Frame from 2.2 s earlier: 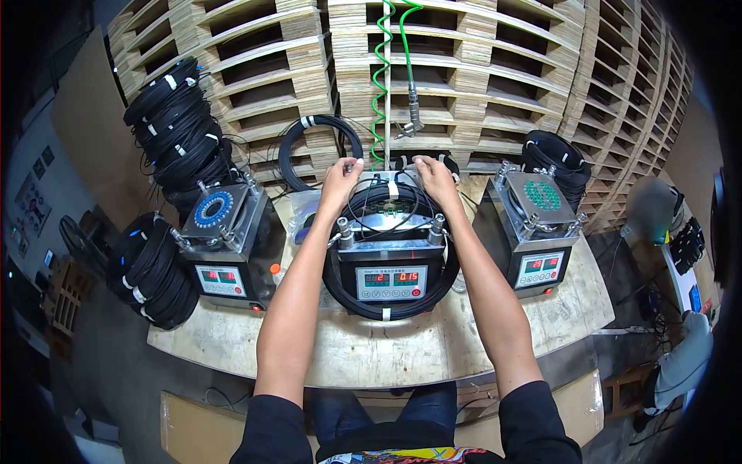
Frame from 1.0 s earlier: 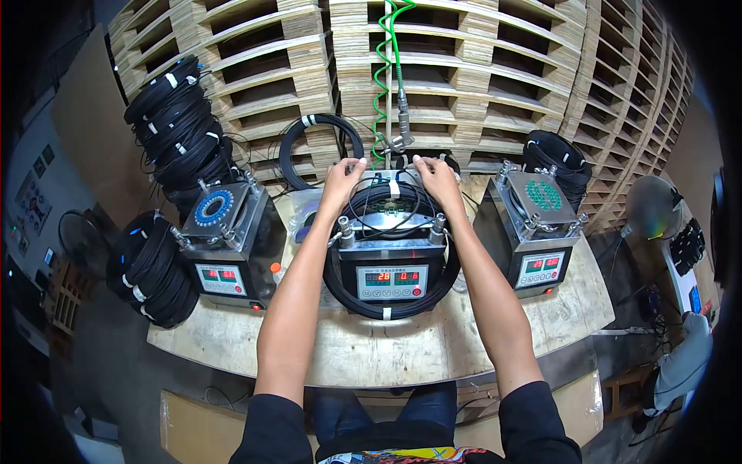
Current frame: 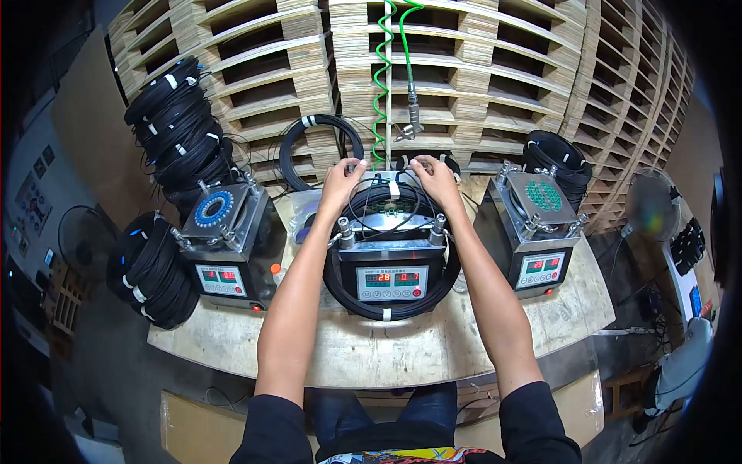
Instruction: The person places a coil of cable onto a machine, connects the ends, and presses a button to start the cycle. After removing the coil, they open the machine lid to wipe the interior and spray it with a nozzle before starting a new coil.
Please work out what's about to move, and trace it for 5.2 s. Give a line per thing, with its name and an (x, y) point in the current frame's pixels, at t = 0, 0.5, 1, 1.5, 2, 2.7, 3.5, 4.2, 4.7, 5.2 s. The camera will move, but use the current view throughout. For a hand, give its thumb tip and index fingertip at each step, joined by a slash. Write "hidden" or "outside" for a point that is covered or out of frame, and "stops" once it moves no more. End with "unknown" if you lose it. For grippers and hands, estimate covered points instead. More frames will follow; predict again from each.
left hand: (366, 163)/(360, 165) (365, 163)/(358, 163) (367, 163)/(361, 165) (367, 164)/(360, 166) (366, 164)/(359, 166) (366, 165)/(360, 168) (356, 162)/(338, 155) (357, 160)/(349, 159) stops
right hand: (411, 162)/(417, 160) (412, 161)/(418, 159) (412, 161)/(417, 159) (413, 167)/(417, 161) (412, 166)/(417, 156) (413, 165)/(419, 154) (419, 159)/(419, 155) (422, 160)/(420, 155) (422, 155)/(422, 157) (424, 152)/(422, 155)

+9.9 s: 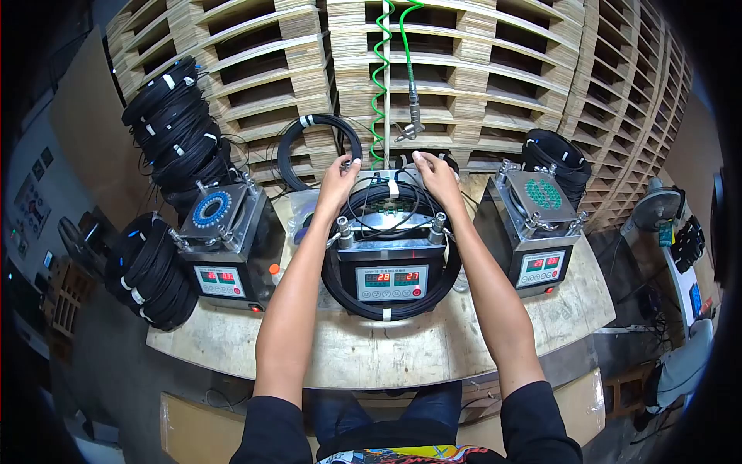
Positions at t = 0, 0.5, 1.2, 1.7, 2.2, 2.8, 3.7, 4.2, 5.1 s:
left hand: (360, 160)/(351, 158) (361, 160)/(351, 157) (363, 159)/(351, 157) (362, 161)/(351, 158) (362, 161)/(351, 157) (363, 161)/(352, 156) (361, 171)/(351, 156) (348, 174)/(352, 158) (350, 170)/(351, 162)
right hand: (415, 154)/(419, 154) (416, 152)/(420, 157) (414, 153)/(418, 157) (414, 155)/(416, 157) (411, 157)/(417, 155) (412, 158)/(419, 155) (431, 156)/(434, 152) (424, 152)/(427, 168) (415, 155)/(420, 146)

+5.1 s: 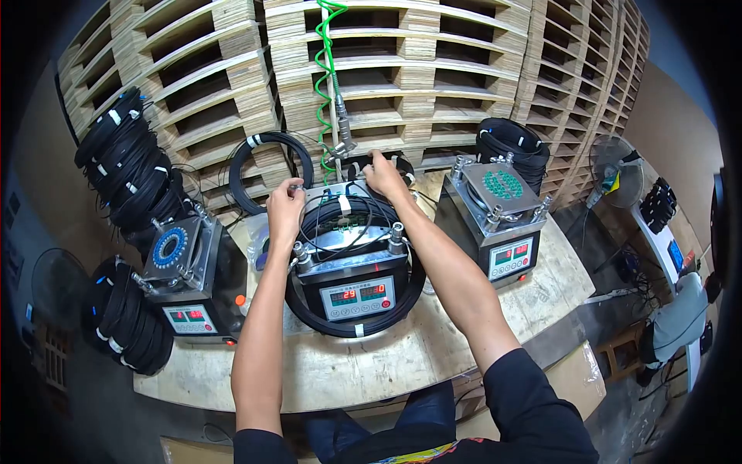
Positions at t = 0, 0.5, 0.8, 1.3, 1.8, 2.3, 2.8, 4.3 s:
left hand: (299, 190)/(300, 181) (296, 189)/(291, 178) (295, 187)/(279, 170) (282, 177)/(290, 179) (291, 174)/(293, 178) (284, 173)/(293, 174) (298, 272)/(288, 265) (325, 262)/(286, 232)
right hand: (365, 164)/(369, 153) (363, 174)/(341, 161) (372, 176)/(368, 159) (393, 206)/(386, 196) (393, 203)/(387, 199) (392, 205)/(386, 199) (394, 204)/(387, 199) (411, 247)/(422, 237)

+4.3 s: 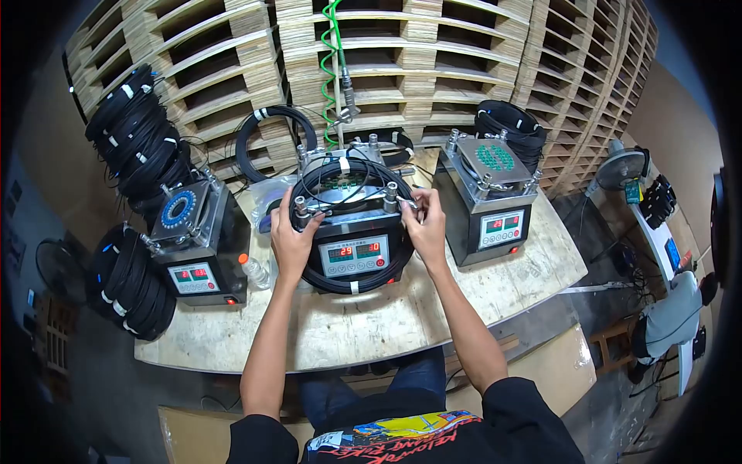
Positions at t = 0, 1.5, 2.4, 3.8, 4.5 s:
left hand: (324, 215)/(290, 188) (319, 214)/(287, 189) (327, 156)/(327, 153) (301, 212)/(310, 207) (281, 227)/(277, 207)
right hand: (403, 205)/(414, 196) (351, 149)/(349, 142) (362, 153)/(370, 149) (385, 199)/(391, 195) (415, 197)/(412, 181)

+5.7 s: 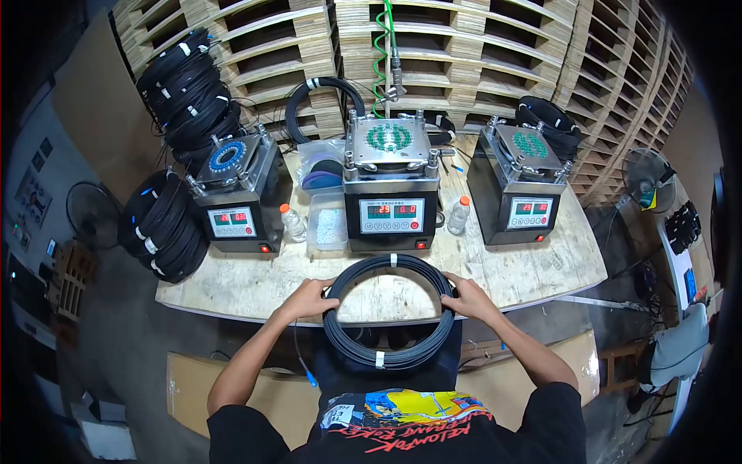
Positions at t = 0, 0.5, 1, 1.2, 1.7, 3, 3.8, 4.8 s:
square metal fixture plate with green sockets: (390, 139) (390, 139) (389, 137) (390, 131) (366, 112) (354, 90) (350, 91) (345, 95)
metal spray nozzle on green hose: (397, 85) (397, 85) (397, 85) (397, 85) (397, 85) (397, 85) (406, 63) (408, 90)
left hand: (336, 303)/(342, 279) (342, 299)/(331, 278) (361, 143)/(355, 136) (369, 141)/(361, 131) (347, 137)/(349, 128) (352, 121)/(337, 103) (343, 134)/(333, 103) (340, 130)/(321, 101)
right hand: (443, 299)/(444, 274) (437, 288)/(439, 267) (419, 132)/(422, 145) (419, 130)/(420, 134) (384, 91)/(386, 101) (427, 119)/(427, 116) (404, 78)/(411, 66) (407, 118)/(408, 101)

